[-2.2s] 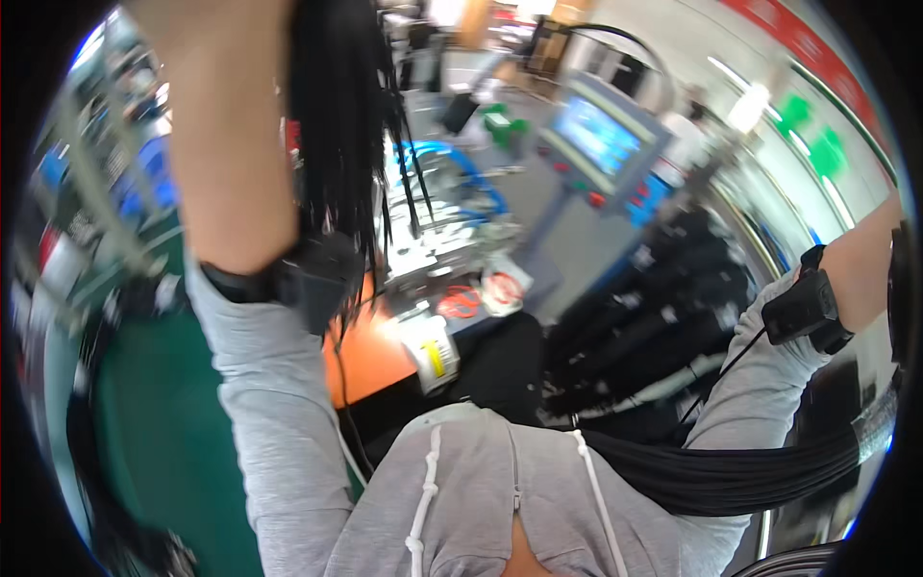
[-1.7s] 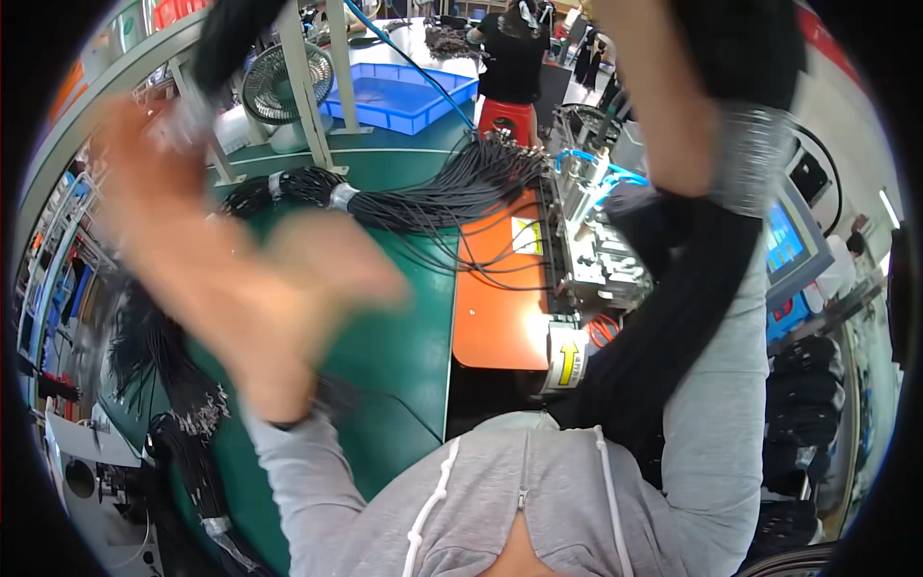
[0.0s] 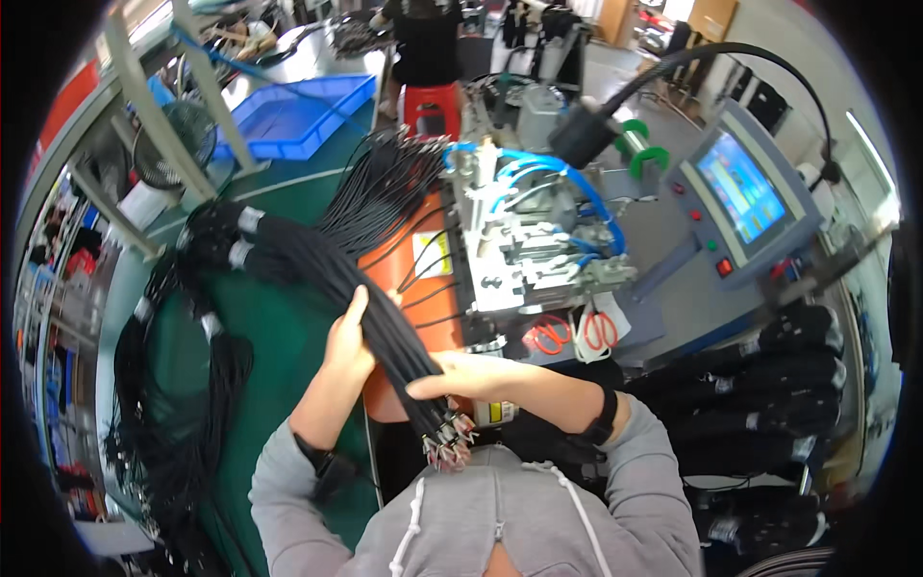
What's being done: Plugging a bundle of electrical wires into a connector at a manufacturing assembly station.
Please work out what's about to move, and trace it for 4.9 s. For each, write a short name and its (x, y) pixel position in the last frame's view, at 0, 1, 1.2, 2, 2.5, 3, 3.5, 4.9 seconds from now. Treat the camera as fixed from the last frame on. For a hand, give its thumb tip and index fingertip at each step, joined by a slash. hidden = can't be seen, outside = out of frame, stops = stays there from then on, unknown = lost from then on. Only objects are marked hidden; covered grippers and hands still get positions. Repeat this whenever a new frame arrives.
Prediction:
bundle of black cables with coloured wire ends: (346, 288) (340, 278) (341, 266) (326, 260) (327, 255) (331, 261) (402, 285) (390, 293)
left hand: (357, 289)/(382, 293) (340, 293)/(347, 301) (315, 273)/(321, 282) (384, 370)/(362, 268) (461, 354)/(483, 334) (492, 359)/(500, 350) (489, 344)/(498, 333) (485, 354)/(499, 333)
right hand: (407, 391)/(398, 381) (372, 313)/(382, 319) (374, 312)/(384, 316) (456, 350)/(429, 350) (487, 351)/(462, 379) (549, 365)/(526, 369) (509, 356)/(512, 339) (512, 354)/(526, 348)

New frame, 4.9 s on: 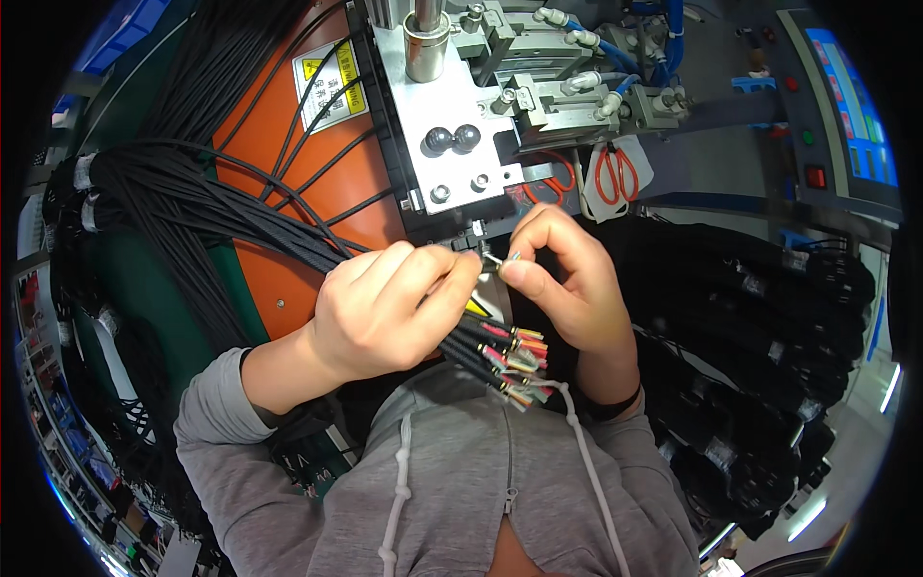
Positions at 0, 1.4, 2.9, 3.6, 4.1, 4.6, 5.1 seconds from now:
left hand: (446, 281)/(468, 250) (450, 271)/(463, 240) (457, 284)/(471, 248) (460, 297)/(474, 257) (446, 292)/(473, 250) (447, 280)/(469, 237) (441, 266)/(467, 230)
right hand: (494, 270)/(519, 263) (494, 223)/(504, 226) (478, 293)/(510, 253) (481, 313)/(505, 277) (512, 266)/(526, 264) (498, 227)/(506, 233) (486, 226)/(497, 227)

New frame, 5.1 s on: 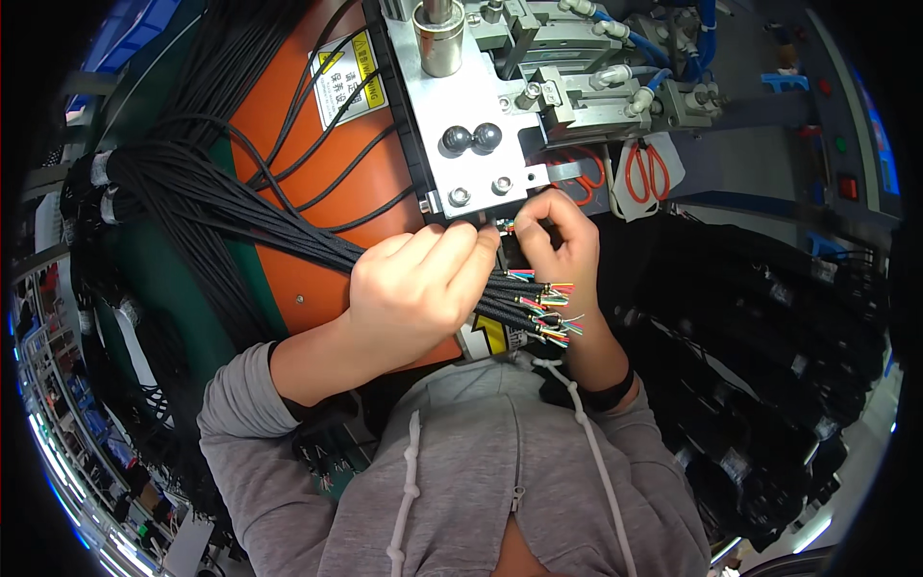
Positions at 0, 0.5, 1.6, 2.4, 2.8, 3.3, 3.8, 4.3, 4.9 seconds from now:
left hand: (460, 264)/(486, 228) (435, 269)/(445, 242) (466, 282)/(482, 254) (465, 280)/(496, 243) (460, 276)/(487, 235) (444, 275)/(459, 244) (476, 288)/(496, 251) (479, 291)/(485, 254) (465, 285)/(486, 248)
right hand: (508, 223)/(519, 224) (509, 245)/(512, 239) (494, 283)/(515, 247) (518, 230)/(530, 231) (509, 223)/(521, 224) (507, 222)/(516, 217) (506, 288)/(521, 267) (501, 294)/(529, 266) (527, 263)/(544, 258)

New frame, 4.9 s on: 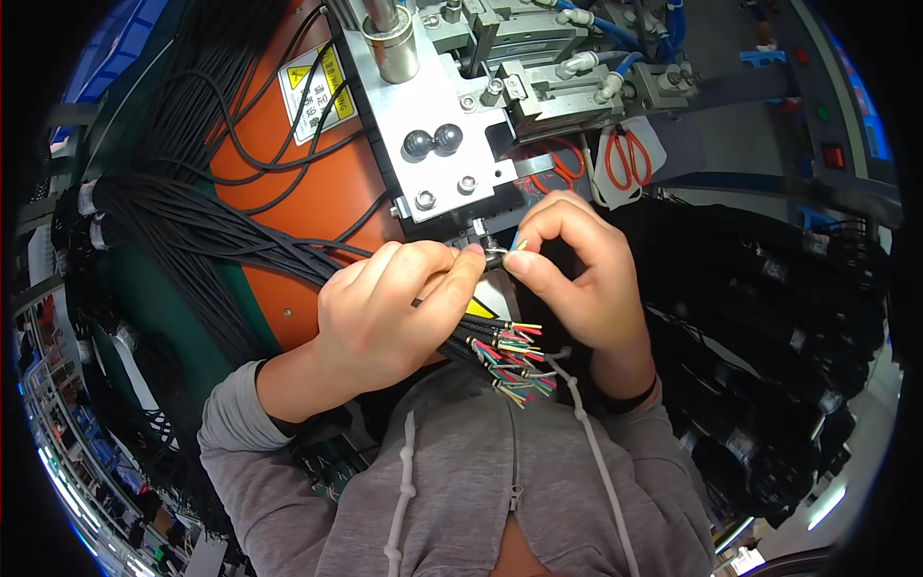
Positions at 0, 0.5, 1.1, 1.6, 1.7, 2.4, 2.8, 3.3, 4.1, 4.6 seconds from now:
left hand: (450, 287)/(467, 248) (443, 282)/(478, 237) (436, 269)/(460, 232) (465, 279)/(467, 248) (471, 286)/(470, 257) (457, 284)/(456, 259) (452, 292)/(482, 251) (443, 281)/(464, 234) (430, 274)/(434, 249) (460, 287)/(468, 251)
right hand: (510, 260)/(526, 253) (500, 225)/(510, 228) (490, 218)/(500, 219) (503, 284)/(512, 272) (496, 289)/(506, 272) (496, 251)/(518, 244) (504, 254)/(517, 246) (497, 222)/(503, 226) (499, 263)/(502, 252) (486, 300)/(514, 257)

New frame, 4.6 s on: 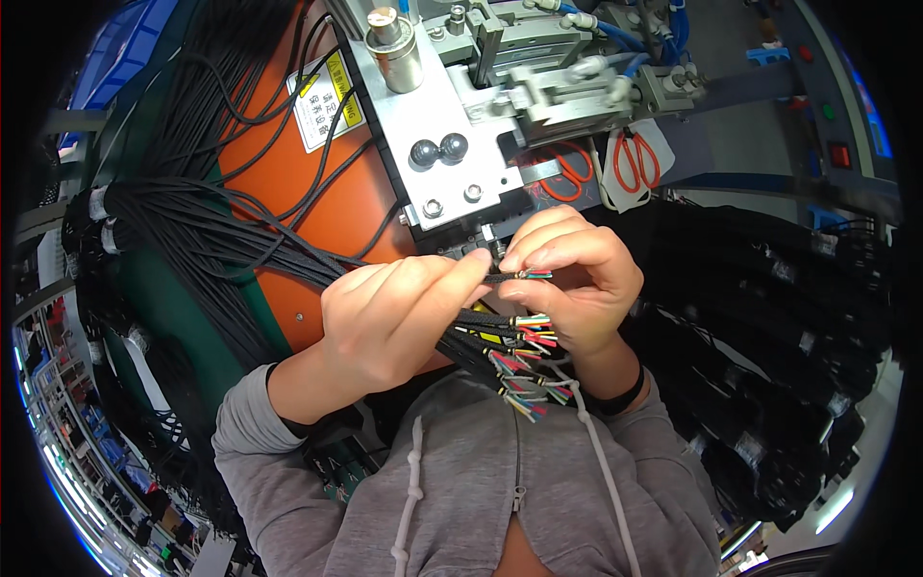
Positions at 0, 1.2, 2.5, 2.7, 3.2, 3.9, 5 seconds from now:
bundle of black cables with coloured wire ends: (245, 239) (248, 240) (246, 243) (243, 243) (213, 233) (180, 232) (199, 236)
left hand: (468, 292)/(475, 256) (450, 285)/(468, 250) (450, 281)/(473, 242) (457, 268)/(475, 237) (434, 281)/(441, 259) (470, 285)/(488, 255) (466, 297)/(470, 281)
right hand: (493, 304)/(520, 262) (505, 242)/(529, 243) (505, 226)/(513, 228) (499, 230)/(507, 226) (505, 217)/(514, 214) (514, 267)/(522, 255) (485, 285)/(508, 266)

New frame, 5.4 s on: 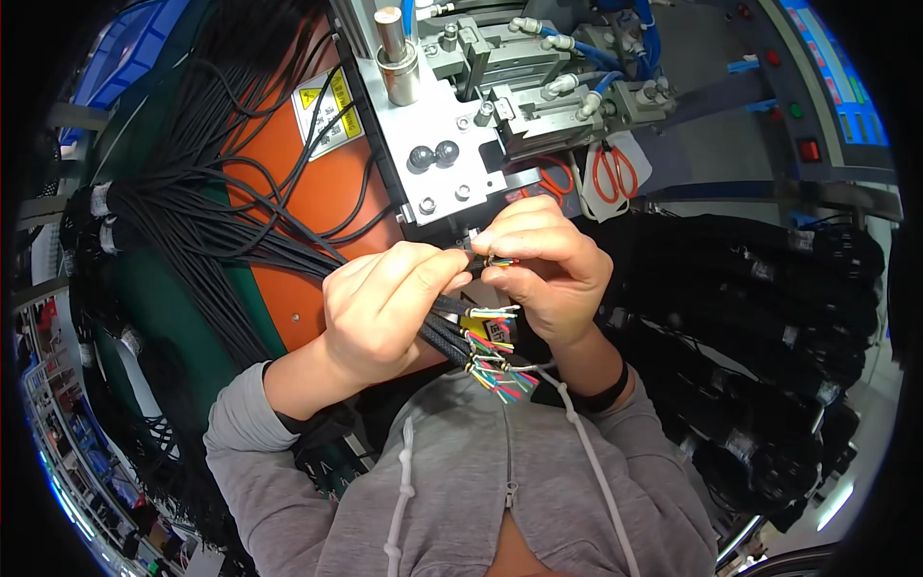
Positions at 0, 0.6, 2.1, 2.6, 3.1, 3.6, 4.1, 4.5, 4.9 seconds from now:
left hand: (454, 279)/(457, 254) (461, 283)/(460, 255) (435, 280)/(446, 248) (462, 281)/(475, 246) (468, 291)/(461, 254) (443, 286)/(450, 261) (445, 286)/(473, 247) (436, 278)/(473, 239) (439, 270)/(453, 241)
right hand: (474, 273)/(491, 243) (477, 262)/(501, 247) (482, 223)/(493, 223) (491, 289)/(505, 257) (485, 264)/(512, 229) (500, 248)/(517, 243) (493, 229)/(506, 230) (490, 229)/(499, 233) (484, 221)/(494, 222)

